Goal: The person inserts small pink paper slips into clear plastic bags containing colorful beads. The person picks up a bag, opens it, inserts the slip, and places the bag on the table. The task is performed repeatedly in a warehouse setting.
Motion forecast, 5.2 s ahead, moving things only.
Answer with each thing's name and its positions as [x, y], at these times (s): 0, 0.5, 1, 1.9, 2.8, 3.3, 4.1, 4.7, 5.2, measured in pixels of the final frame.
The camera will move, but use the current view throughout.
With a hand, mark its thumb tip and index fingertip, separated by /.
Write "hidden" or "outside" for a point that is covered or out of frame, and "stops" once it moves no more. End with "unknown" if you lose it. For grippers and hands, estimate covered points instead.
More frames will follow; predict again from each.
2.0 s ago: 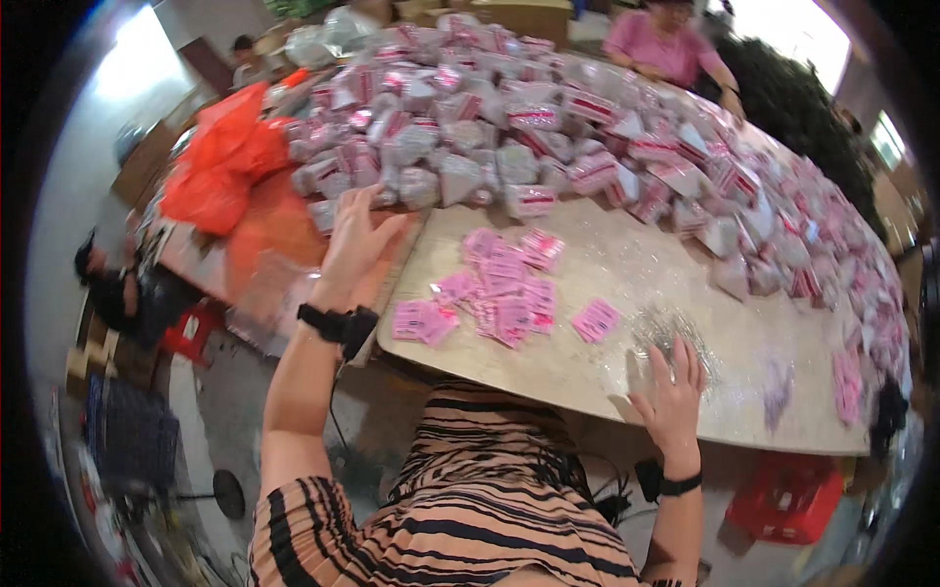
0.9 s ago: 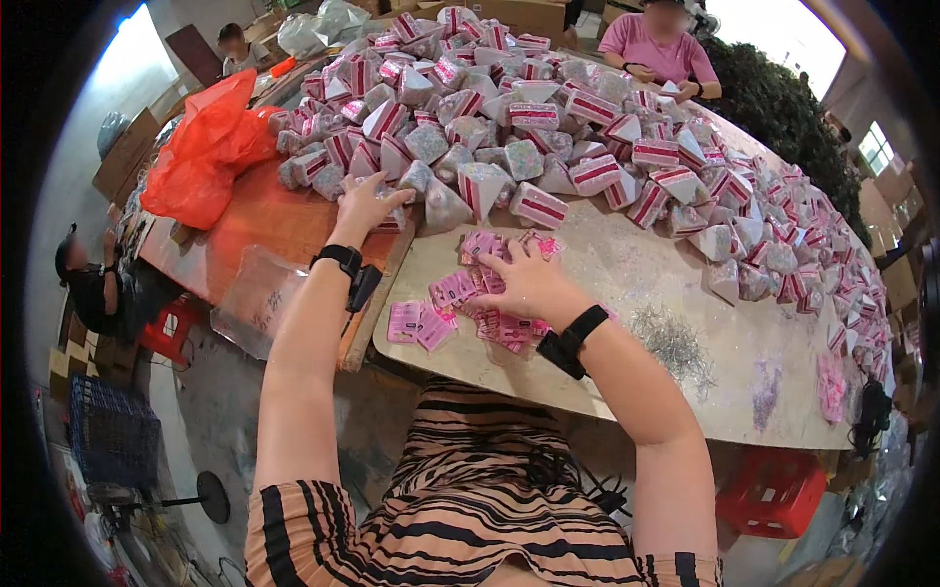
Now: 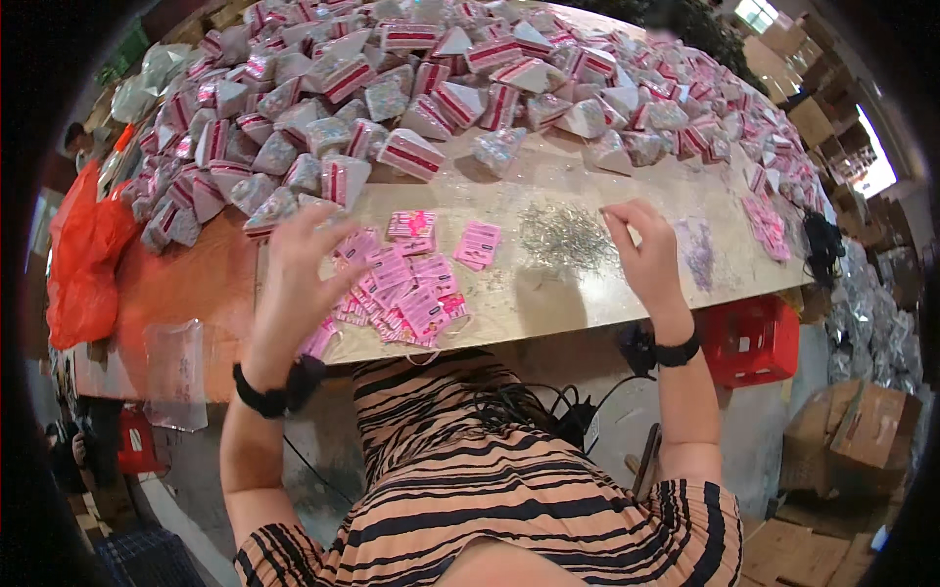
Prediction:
pink paper tag: [477, 245] [477, 245] [477, 245] [491, 241] [451, 232] [432, 234] hidden hidden [532, 205]
left hand: [362, 269]/[348, 227] [499, 330]/[501, 296] [507, 324]/[508, 293] [485, 255]/[477, 228] [462, 257]/[447, 201] [461, 226]/[456, 213] [484, 241]/[486, 219] [493, 260]/[483, 249] [497, 225]/[498, 232]
right hand: [600, 223]/[604, 214] [552, 327]/[559, 287] [555, 336]/[563, 304] [573, 301]/[575, 296] [486, 209]/[486, 207] [485, 215]/[481, 213] [496, 233]/[489, 237] [503, 257]/[505, 265] [520, 244]/[526, 240]

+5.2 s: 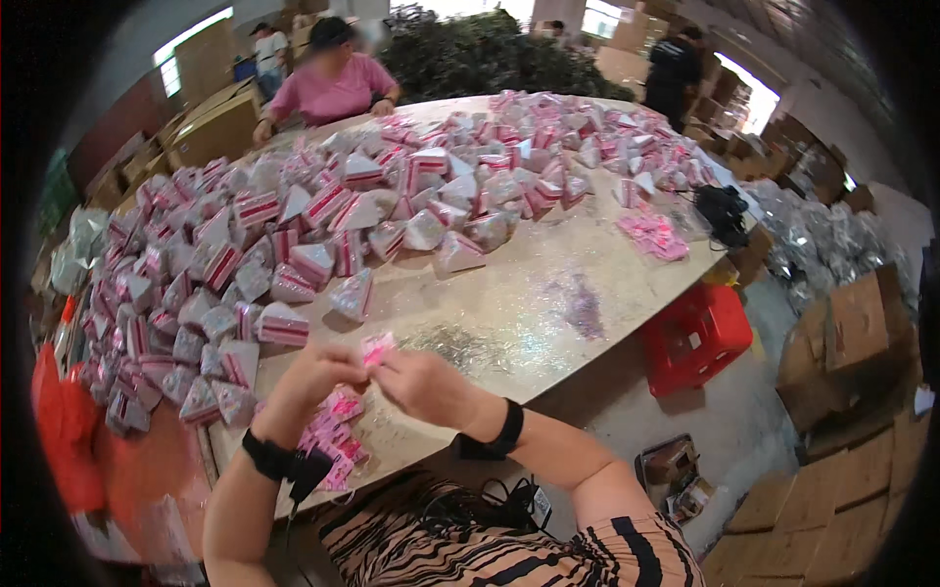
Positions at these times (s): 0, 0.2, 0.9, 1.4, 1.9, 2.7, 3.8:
pink paper tag: [378, 349] [395, 332] hidden hidden hidden hidden [398, 305]
glittery cake-slice ornament: [352, 296] [352, 296] [365, 302] [364, 316] [363, 321] [362, 333] [367, 352]
left hand: [361, 374]/[366, 378] [381, 336]/[377, 343] [368, 329]/[342, 286] [365, 340]/[342, 297] [355, 350]/[348, 303] [353, 360]/[350, 315] [365, 379]/[359, 328]
right hand: [385, 384]/[387, 379] [404, 363]/[403, 354] [393, 312]/[396, 309] [389, 318]/[391, 315] [393, 327]/[397, 325] [392, 339]/[394, 333] [402, 346]/[399, 344]

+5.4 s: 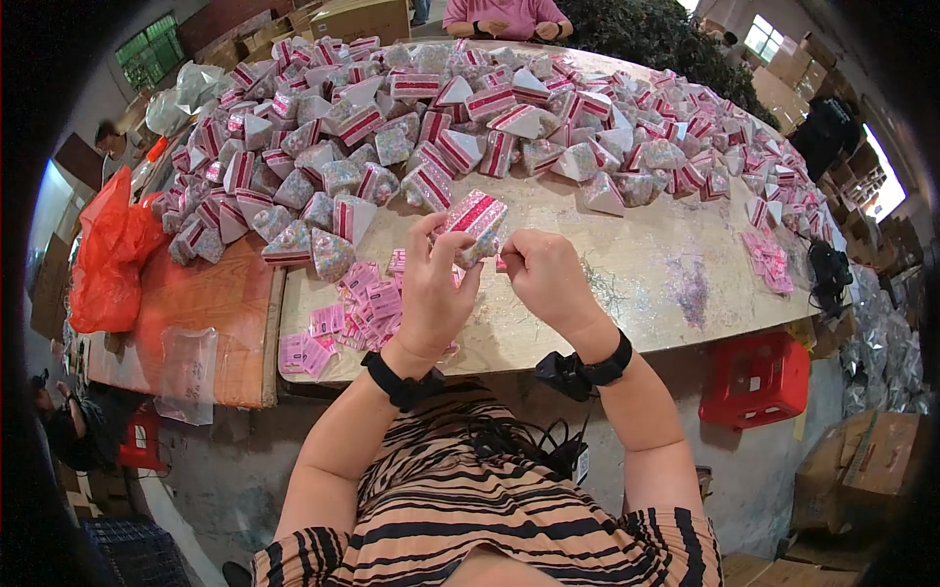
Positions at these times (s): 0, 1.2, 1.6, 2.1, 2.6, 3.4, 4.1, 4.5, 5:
pink paper tag: [504, 264] [511, 268] [531, 268] [513, 303] [527, 277] [521, 291] [514, 296] [518, 295] [518, 275]
glittery cake-slice ornament: [474, 225] [486, 225] [486, 250] [472, 242] [472, 242] [472, 242] [472, 242] [472, 242] [476, 229]
left hand: [476, 266]/[464, 237] [485, 267]/[482, 252] [486, 254]/[471, 236] [502, 296]/[502, 287] [494, 295]/[491, 297] [461, 231]/[455, 234] [464, 234]/[459, 234] [434, 215]/[426, 199] [480, 258]/[462, 215]
right hand: [509, 255]/[510, 256] [519, 263]/[520, 263] [541, 264]/[543, 264] [518, 297]/[523, 296] [514, 306]/[516, 301] [521, 301]/[525, 299] [515, 308]/[522, 305] [522, 306]/[526, 304] [525, 278]/[530, 276]

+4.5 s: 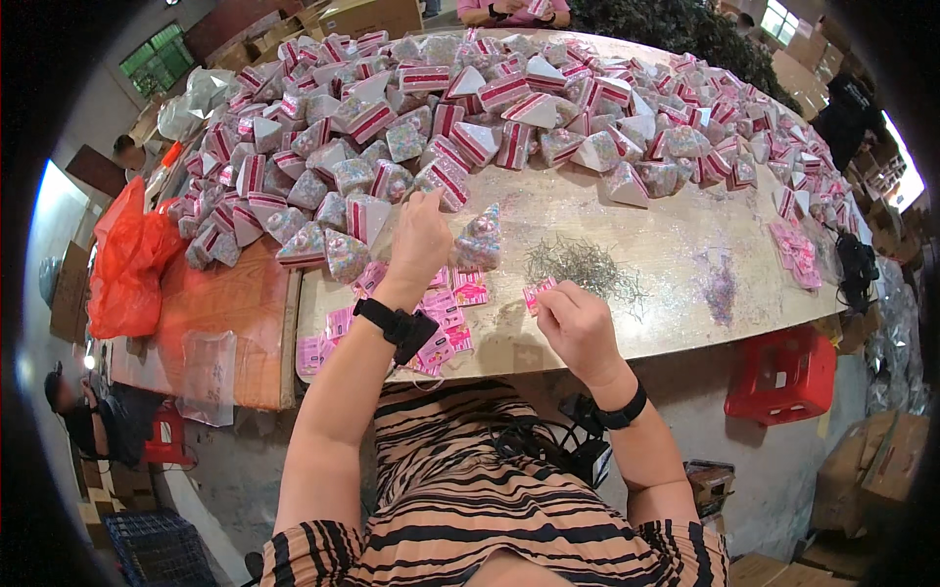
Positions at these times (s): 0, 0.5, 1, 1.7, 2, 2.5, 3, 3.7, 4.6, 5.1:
pink paper tag: [538, 295] [537, 274] [532, 266] [525, 255] [522, 250] [525, 251] [526, 252] [529, 255] [529, 257] [525, 267]
glittery cake-slice ornament: [480, 238] [492, 226] [502, 235] [501, 239] [501, 243] stops
left hand: [451, 211]/[442, 195] [499, 254]/[479, 210] [500, 267]/[492, 214] [498, 273]/[495, 218] [496, 277]/[495, 217] [498, 280]/[496, 220] [502, 280]/[499, 221] [500, 277]/[495, 219] [495, 276]/[502, 225] [496, 275]/[508, 223]
right hand: [541, 306]/[545, 304] [545, 277]/[550, 275] [523, 253]/[526, 251] [525, 255]/[527, 252] [529, 256]/[529, 249] [531, 256]/[532, 252] [534, 256]/[536, 254] stops

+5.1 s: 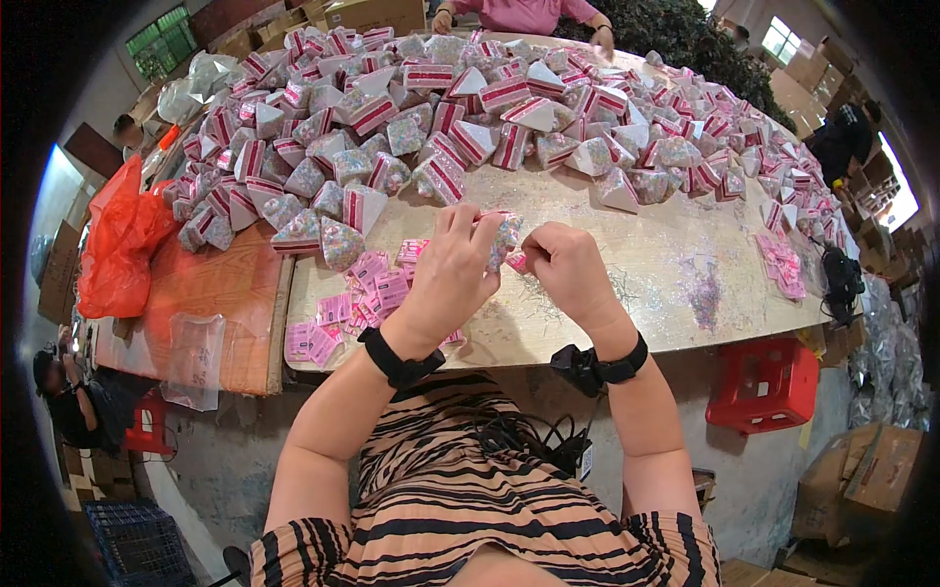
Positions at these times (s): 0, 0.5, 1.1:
glittery cake-slice ornament: [502, 236] [493, 248] [490, 255]
left hand: [488, 268]/[503, 217] [482, 276]/[489, 224] [482, 280]/[483, 230]

